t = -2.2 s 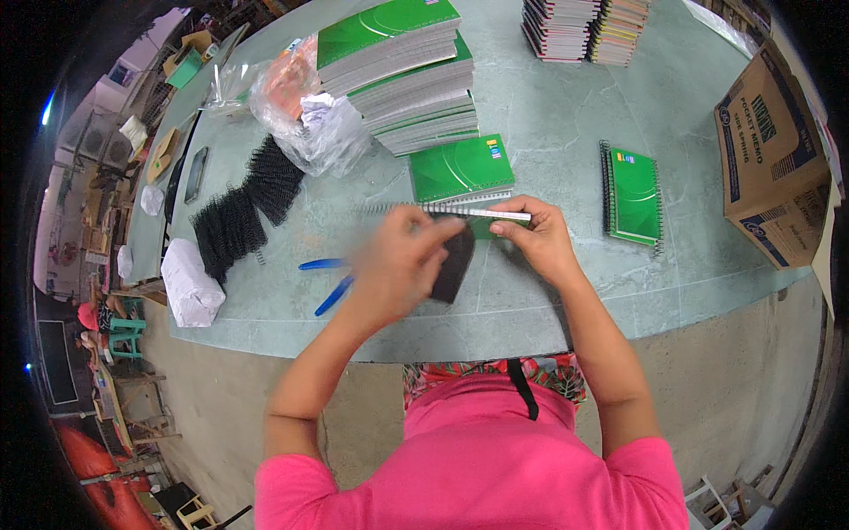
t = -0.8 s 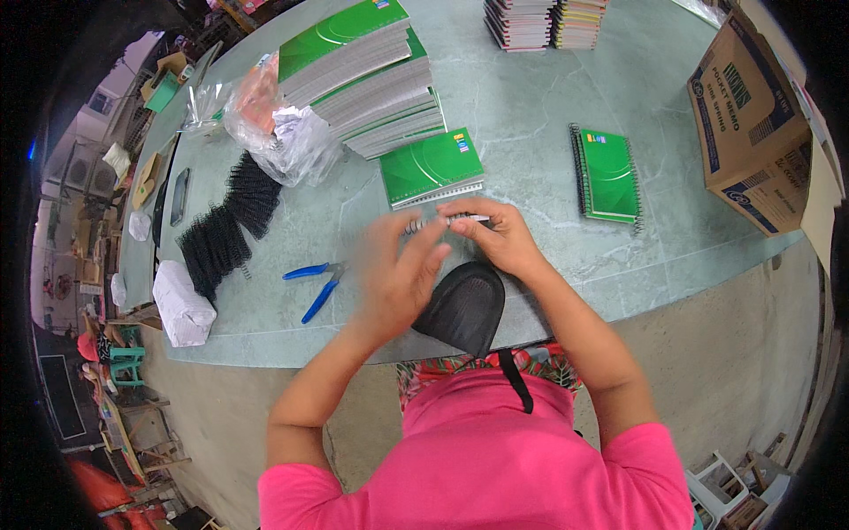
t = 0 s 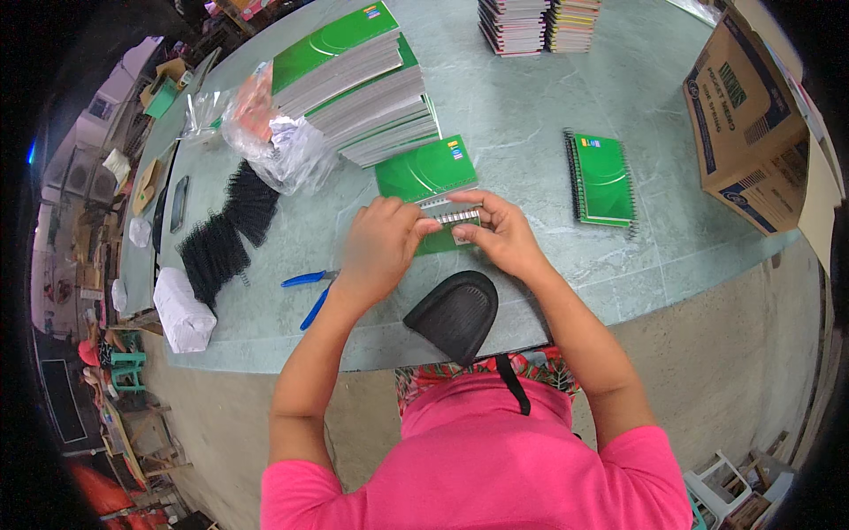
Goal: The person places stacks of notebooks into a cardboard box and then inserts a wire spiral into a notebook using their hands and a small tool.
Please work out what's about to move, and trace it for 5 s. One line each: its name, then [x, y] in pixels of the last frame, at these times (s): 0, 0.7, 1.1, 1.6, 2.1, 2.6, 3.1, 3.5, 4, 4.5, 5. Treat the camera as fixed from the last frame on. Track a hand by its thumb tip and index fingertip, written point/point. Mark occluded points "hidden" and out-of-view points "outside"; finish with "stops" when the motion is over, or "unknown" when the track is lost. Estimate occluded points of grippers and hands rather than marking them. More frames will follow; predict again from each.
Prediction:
green pocket notebook: [436, 232] [462, 223] [463, 224] [582, 153] [601, 173] stops
green pocket notebook: [426, 170] [426, 170] [426, 170] [426, 170] [426, 170] [428, 170] [426, 172] [448, 229] [437, 234] [438, 238] [446, 237]
black spiral coil: [431, 221] [391, 228] [392, 228] [569, 145] [574, 175] stops
black spiral coil: hidden hidden hidden hidden hidden hidden hidden hidden hidden [396, 266] [370, 262]
left hand: [431, 236]/[419, 216] [467, 234]/[466, 217] [466, 237]/[463, 221] [410, 209]/[404, 187] [402, 231]/[402, 219] [405, 221]/[403, 194] [408, 202]/[407, 186] [363, 223]/[355, 220] [211, 274]/[206, 273] [390, 269]/[393, 258] [384, 257]/[380, 246]
right hand: [455, 229]/[445, 211] [459, 233]/[462, 230] [461, 237]/[464, 229] [599, 191]/[586, 160] [590, 223]/[595, 201] [487, 231]/[480, 209] [454, 190]/[448, 177] [440, 233]/[435, 219] [431, 237]/[426, 226] [413, 239]/[411, 229] [401, 252]/[408, 234]

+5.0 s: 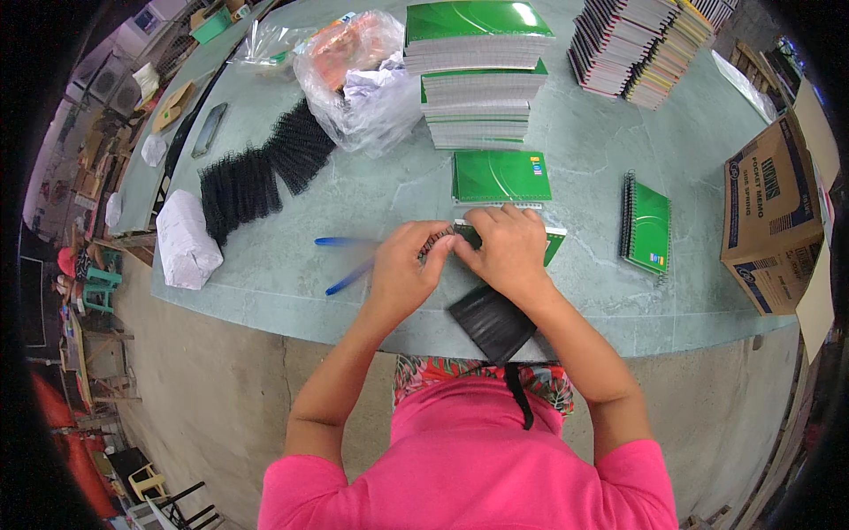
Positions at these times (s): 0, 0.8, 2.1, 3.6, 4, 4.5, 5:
black rubber pad: [494, 322] [494, 322] [446, 204] [503, 290] stops
green pocket notebook: [511, 238] [504, 235] [502, 220] [510, 228] [513, 230] [495, 232] [508, 221]
black spiral coil: [432, 241] [424, 227] [501, 198] [516, 214] [502, 218] [494, 213] [536, 209]
left hand: [450, 240]/[446, 229] [434, 245]/[429, 241] [428, 193]/[441, 158] [513, 245]/[513, 216] [535, 241]/[537, 215] [534, 243]/[537, 233] [489, 221]/[497, 198]
right hand: [461, 240]/[475, 225] [462, 228]/[465, 212] [518, 226]/[516, 211] [516, 235]/[505, 222] [505, 241]/[498, 231] [508, 242]/[497, 229] [546, 217]/[552, 209]

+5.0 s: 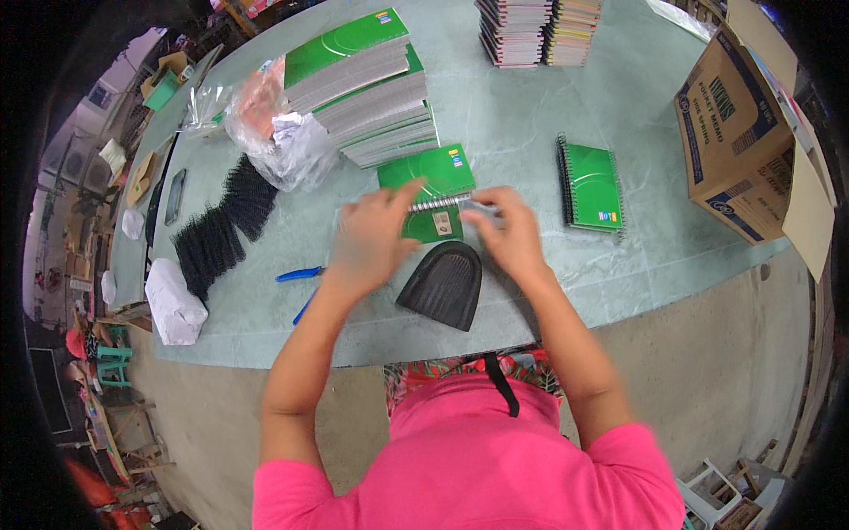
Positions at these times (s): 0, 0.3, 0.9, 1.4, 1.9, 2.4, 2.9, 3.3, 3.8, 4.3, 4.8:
green pocket notebook: [434, 221] [471, 204] [596, 185] stops
green pocket notebook: [427, 172] [427, 172] [427, 172] [428, 187] [432, 233] [436, 230] [436, 230] [436, 230] [433, 223] [425, 225] [423, 225]
black spiral coil: [431, 205] [499, 199] [571, 181] stops
black spiral coil: hidden hidden hidden hidden hidden hidden [237, 255] [310, 226] [330, 205] [368, 240] [367, 239]
left hand: [414, 226]/[415, 203] [487, 275]/[495, 239] [401, 217]/[400, 195] [412, 225]/[413, 205] [234, 244]/[229, 255] [223, 244]/[222, 255] [235, 255]/[234, 253] [265, 250]/[253, 230] [356, 204]/[349, 196] [382, 234]/[377, 227] [380, 232]/[376, 227]
right hand: [471, 206]/[479, 196] [489, 221]/[489, 205] [622, 207]/[621, 181] [527, 206]/[523, 172] [449, 226]/[445, 216] [452, 223]/[447, 214] [453, 223]/[447, 214] [452, 225]/[447, 215] [443, 223]/[440, 210] [434, 225]/[423, 209] [434, 226]/[420, 210]

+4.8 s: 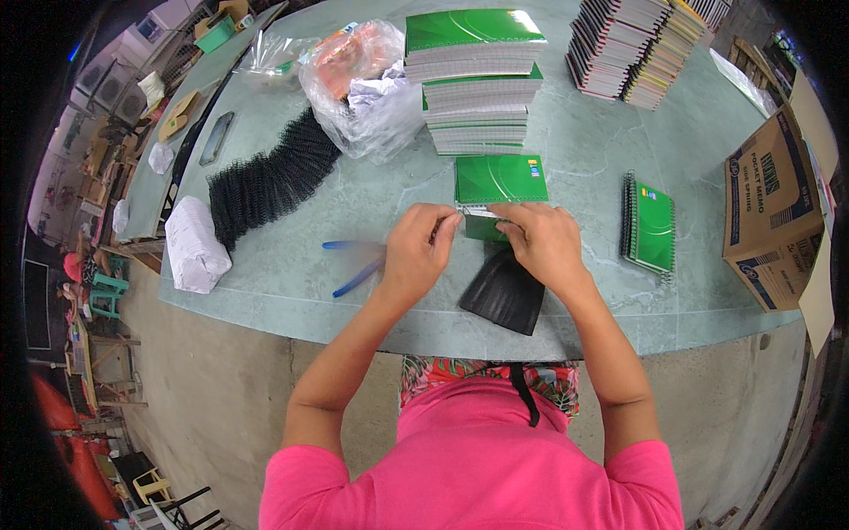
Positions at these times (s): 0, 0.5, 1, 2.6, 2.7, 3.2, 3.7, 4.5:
black rubber pad: [504, 294] [504, 294] [504, 294] [500, 261] [504, 210] [503, 303] [490, 301] [490, 301]
green pocket notebook: [504, 225] [517, 230] [523, 224] [523, 225] [524, 226] [505, 225] [519, 229] [538, 235]
black spiral coil: [438, 225] [452, 220] [413, 213] [490, 204] [514, 222] [486, 213] [517, 226] [538, 236]
left hand: [456, 222]/[452, 216] [469, 226]/[462, 208] [457, 225]/[455, 203] [486, 228]/[501, 202] [482, 192]/[491, 163] [509, 281]/[517, 257] [515, 240]/[515, 215] [545, 247]/[548, 230]
right hand: [507, 228]/[498, 210] [471, 228]/[479, 222] [475, 238]/[472, 209] [516, 239]/[513, 220] [515, 240]/[510, 221] [513, 236]/[507, 218] [509, 242]/[503, 234] [516, 250]/[505, 233]

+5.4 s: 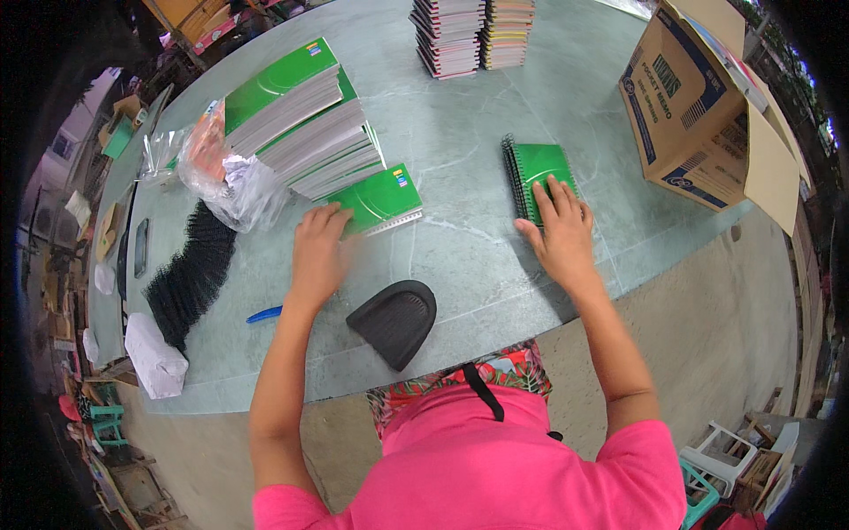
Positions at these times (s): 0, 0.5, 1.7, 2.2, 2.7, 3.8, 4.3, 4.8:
green pocket notebook: [375, 197] [389, 231] [381, 264] [382, 264] [381, 265] [381, 259] [378, 262] [377, 265]
black spiral coil: hidden hidden hidden hidden hidden [330, 283] [321, 275] [310, 279]
left hand: [355, 239]/[347, 216] [374, 269]/[380, 246] [203, 300]/[200, 311] [215, 277]/[212, 293] [184, 295]/[184, 305] [343, 274]/[338, 274] [319, 256]/[325, 262] [324, 277]/[320, 266]
right hand: [521, 223]/[542, 185] [444, 253]/[438, 205] [401, 260]/[398, 252] [400, 259]/[398, 250] [396, 259]/[397, 250] [368, 261]/[364, 251] [367, 267]/[360, 258] [351, 271]/[347, 254]

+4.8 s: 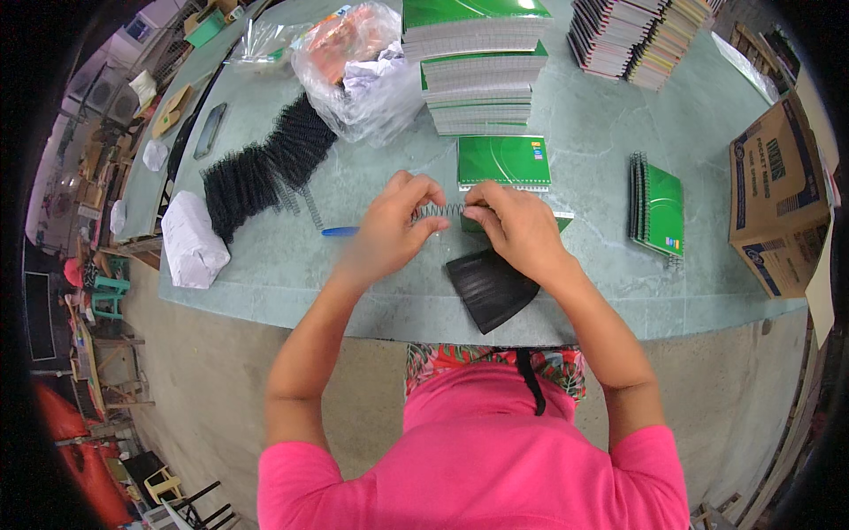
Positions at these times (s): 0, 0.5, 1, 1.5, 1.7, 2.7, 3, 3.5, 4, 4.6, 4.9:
black rubber pad: [491, 289] [502, 300] [479, 248] [499, 234] [487, 178] [498, 294] stops
green pocket notebook: [513, 221] [499, 219] [515, 210] [530, 209] [529, 213] [508, 206] [505, 211] [570, 211] [657, 207] [667, 209] [667, 209]
black spiral coil: [427, 211] [413, 210] [450, 195] [462, 183] [510, 206] [476, 192] [473, 198] [561, 205] [629, 196] [643, 201] [643, 201]
left hand: [445, 213]/[442, 201] [490, 284]/[492, 242] [460, 223]/[474, 196] [489, 219]/[504, 191] [492, 192]/[501, 157] [550, 226]/[561, 211] [551, 228]/[557, 214] [536, 238]/[544, 210] [540, 243]/[551, 220] [464, 193]/[468, 165] [482, 226]/[483, 205]
right hand: [473, 218]/[476, 200] [501, 212]/[494, 192] [527, 221]/[525, 207] [526, 222]/[521, 202] [524, 223]/[519, 203] [524, 226]/[518, 218] [523, 230]/[518, 227] [560, 216]/[542, 216] [673, 205]/[680, 194] [658, 207]/[663, 185] [519, 222]/[511, 202]

